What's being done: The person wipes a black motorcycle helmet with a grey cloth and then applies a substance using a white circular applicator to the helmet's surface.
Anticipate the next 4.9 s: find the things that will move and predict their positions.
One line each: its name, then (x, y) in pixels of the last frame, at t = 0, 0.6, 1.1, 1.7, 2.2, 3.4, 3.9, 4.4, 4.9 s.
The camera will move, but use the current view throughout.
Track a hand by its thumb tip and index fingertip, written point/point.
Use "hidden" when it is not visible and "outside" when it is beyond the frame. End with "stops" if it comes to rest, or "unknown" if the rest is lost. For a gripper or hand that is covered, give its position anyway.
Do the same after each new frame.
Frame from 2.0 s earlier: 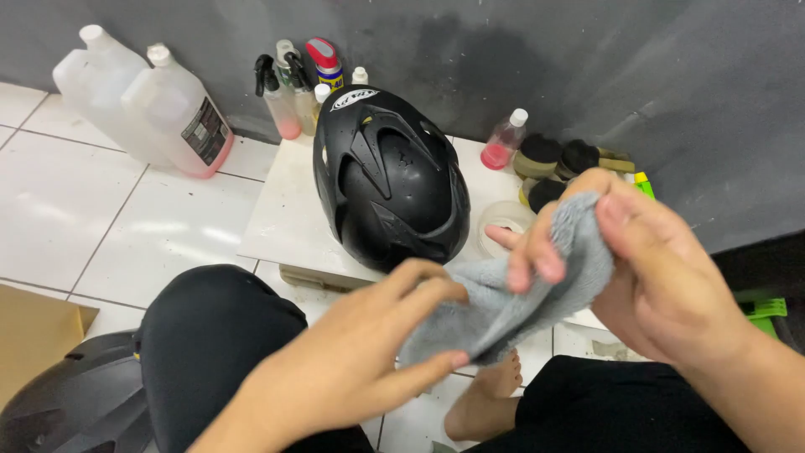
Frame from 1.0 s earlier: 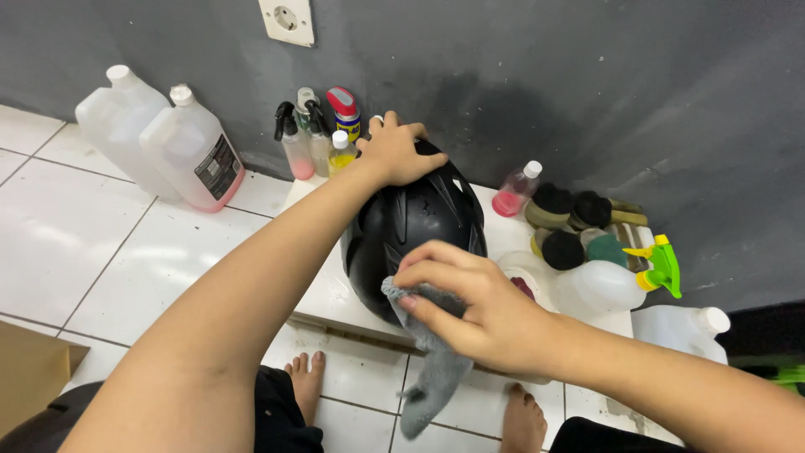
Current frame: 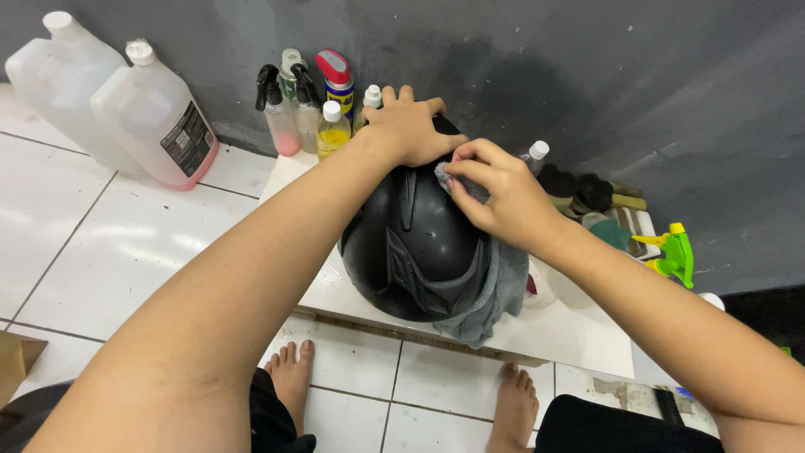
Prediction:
black motorcycle helmet with white logo: (415, 224) (401, 219) (398, 217) (399, 221) (394, 221) (407, 222) (409, 217) stops
grey cloth: (501, 277) (483, 302) (477, 306) (493, 291) (491, 292) (494, 289) (482, 299) (485, 292) (492, 288)
left hand: (471, 138)/(440, 116) (467, 138)/(443, 114) (468, 136)/(443, 112) (458, 130)/(438, 111) (455, 129)/(436, 111) stops
right hand: (451, 179)/(443, 174) (431, 236)/(422, 230) (420, 249)/(419, 230) (427, 217)/(415, 215) (432, 215)/(419, 207) (451, 203)/(425, 176) (462, 243)/(452, 234) (474, 231)/(468, 222) (432, 201)/(423, 167)

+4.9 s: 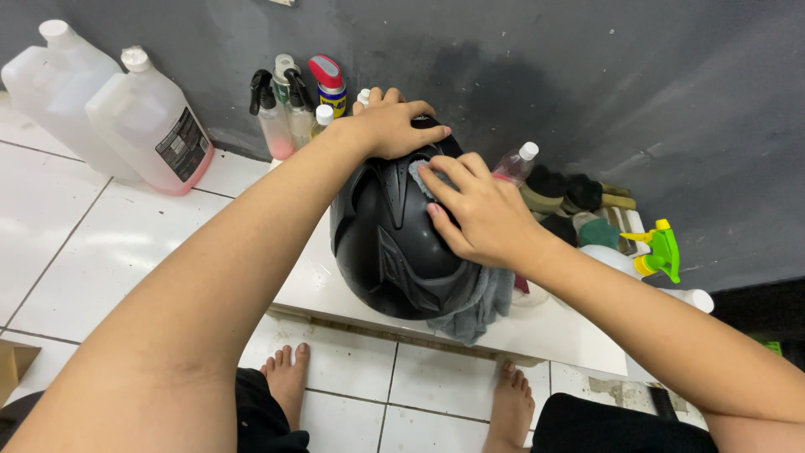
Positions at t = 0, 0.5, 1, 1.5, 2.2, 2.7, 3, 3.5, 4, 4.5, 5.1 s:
grey cloth: (489, 291) (468, 316) (478, 308) (481, 305) (492, 277) (498, 266) (489, 289) (492, 274) (496, 264) (483, 286) (485, 332)
left hand: (447, 132)/(432, 116) (449, 132)/(433, 116) (449, 132)/(433, 116) (451, 133)/(433, 117) (427, 119)/(412, 94) (426, 122)/(402, 109) (427, 121)/(402, 108) (423, 119)/(401, 109) (425, 117)/(400, 103) (423, 117)/(398, 105) (421, 117)/(401, 96)
right hand: (429, 206)/(420, 173) (420, 252)/(413, 238) (426, 240)/(422, 223) (426, 240)/(425, 236) (405, 167)/(396, 163) (414, 151)/(410, 147) (396, 227)/(391, 228) (396, 192)/(389, 166) (437, 160)/(425, 142) (467, 219)/(452, 185) (451, 308)/(431, 260)

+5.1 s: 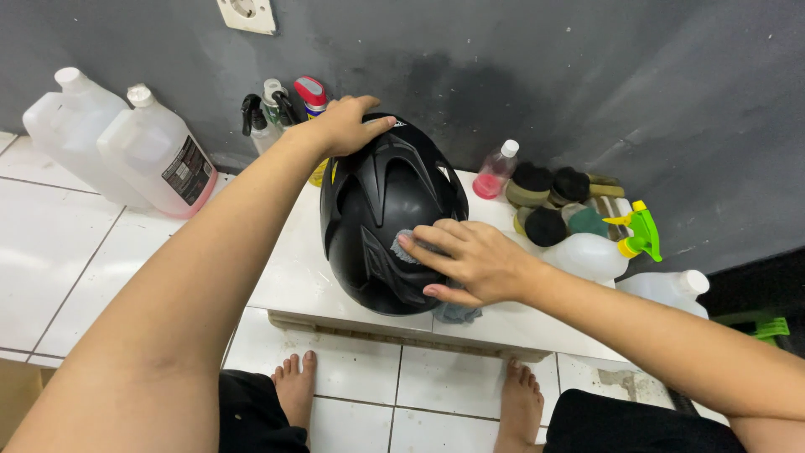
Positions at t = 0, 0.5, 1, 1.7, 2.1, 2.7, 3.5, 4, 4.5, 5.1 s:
black motorcycle helmet with white logo: (395, 214) (387, 213) (400, 207) (399, 204) (394, 201) (398, 202) (403, 207) (404, 199) stops
grey cloth: (458, 308) (470, 298) (478, 296) (461, 298) (459, 296) (471, 269) (478, 265) (467, 273) (465, 275) (465, 279)
left hand: (393, 118)/(376, 102) (472, 118)/(482, 82) (376, 203)/(376, 164) (376, 212)/(396, 177) (369, 205)/(345, 146) (368, 199)/(351, 149) (373, 231)/(399, 182) (394, 239)/(402, 179) (393, 247)/(402, 179) (394, 247)/(401, 179)
right hand: (425, 289)/(404, 246) (419, 254)/(389, 224) (422, 239)/(411, 231) (419, 256)/(417, 265) (416, 250)/(414, 261) (450, 191)/(447, 189) (444, 187)/(442, 186) (457, 247)/(444, 219) (454, 236)/(430, 202) (438, 224)/(418, 180)

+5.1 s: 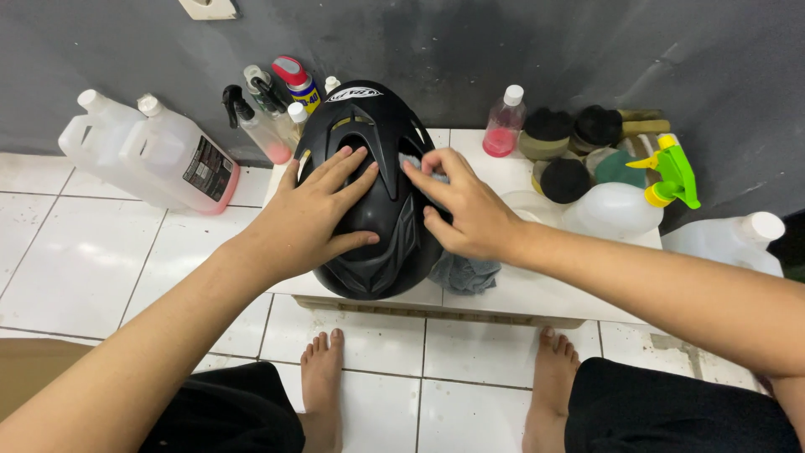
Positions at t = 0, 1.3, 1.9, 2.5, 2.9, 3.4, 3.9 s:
grey cloth: (462, 266) (460, 261) (457, 250) (458, 265) (457, 264) (446, 266) (439, 287)
left hand: (378, 242)/(379, 169) (380, 240)/(383, 171) (384, 232)/(384, 167) (392, 221)/(384, 160) stops
right hand: (428, 209)/(399, 167) (451, 219)/(433, 188) (456, 252)/(439, 209) (457, 227)/(442, 176) (458, 245)/(448, 190) (446, 246)/(432, 205) (418, 254)/(403, 255)

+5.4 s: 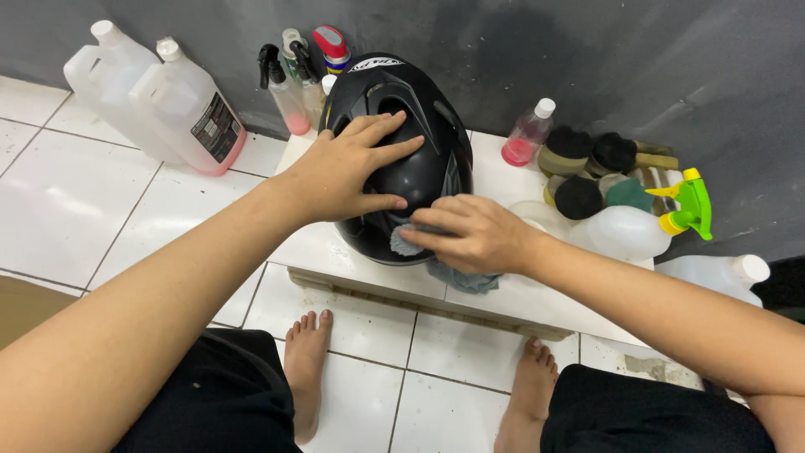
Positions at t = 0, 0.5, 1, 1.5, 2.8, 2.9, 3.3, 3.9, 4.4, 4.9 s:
black motorcycle helmet with white logo: (400, 164) (397, 163) (402, 161) (403, 162) (390, 180) (393, 178) (400, 177) (408, 178) (412, 186) (402, 181)
grey cloth: (458, 273) (452, 275) (454, 262) (467, 257) (448, 281) (457, 276) (431, 211) (475, 237) (491, 249) (490, 250)
left hand: (404, 205)/(418, 145) (394, 185)/(416, 148) (394, 188)/(417, 148) (393, 185)/(418, 147) (372, 126)/(393, 105) (383, 132)/(398, 105) (377, 164)/(361, 142) (392, 160)/(361, 125) (392, 170)/(367, 129) (341, 268)/(351, 277)
right hand: (428, 240)/(409, 237) (419, 246)/(403, 232) (439, 267)/(418, 240) (452, 220)/(438, 185) (399, 236)/(380, 214) (413, 218)/(395, 190) (413, 224)/(405, 196) (479, 235)/(481, 214) (462, 255)/(472, 222) (465, 249)/(472, 222)

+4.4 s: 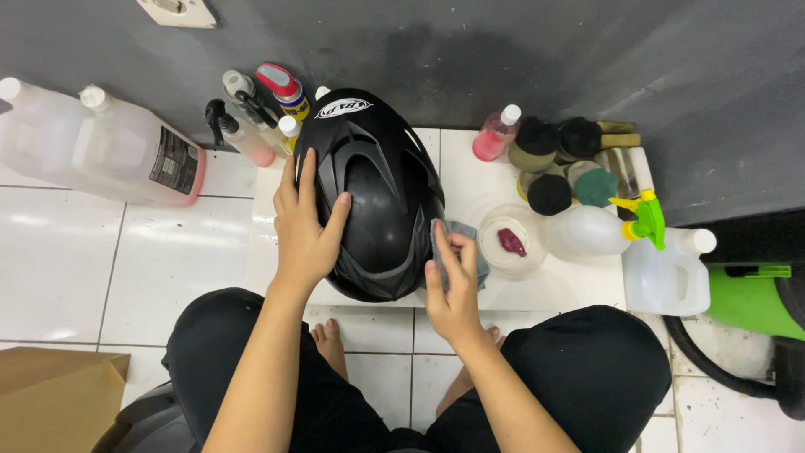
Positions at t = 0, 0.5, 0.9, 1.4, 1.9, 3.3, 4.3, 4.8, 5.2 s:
black motorcycle helmet with white logo: (372, 195) (360, 191) (363, 183) (361, 177) (359, 172) (375, 186) (366, 194) (366, 205) (366, 205)
grey cloth: (460, 249) (460, 247) (462, 244) (455, 241) (454, 245) (445, 254) (446, 252) (445, 258) (428, 267)
left hand: (346, 195)/(311, 150) (318, 290)/(330, 287) (306, 261)/(345, 249) (301, 248)/(333, 244) (299, 233)/(335, 232) (304, 247)/(354, 233) (295, 235)/(354, 232) (328, 283)/(371, 283) (321, 324)/(319, 305)
right hand: (433, 260)/(439, 222) (435, 251)/(439, 221) (440, 240)/(445, 213) (429, 253)/(437, 219) (418, 251)/(430, 217) (433, 261)/(441, 231) (415, 266)/(439, 230) (422, 280)/(439, 240) (406, 284)/(419, 243)

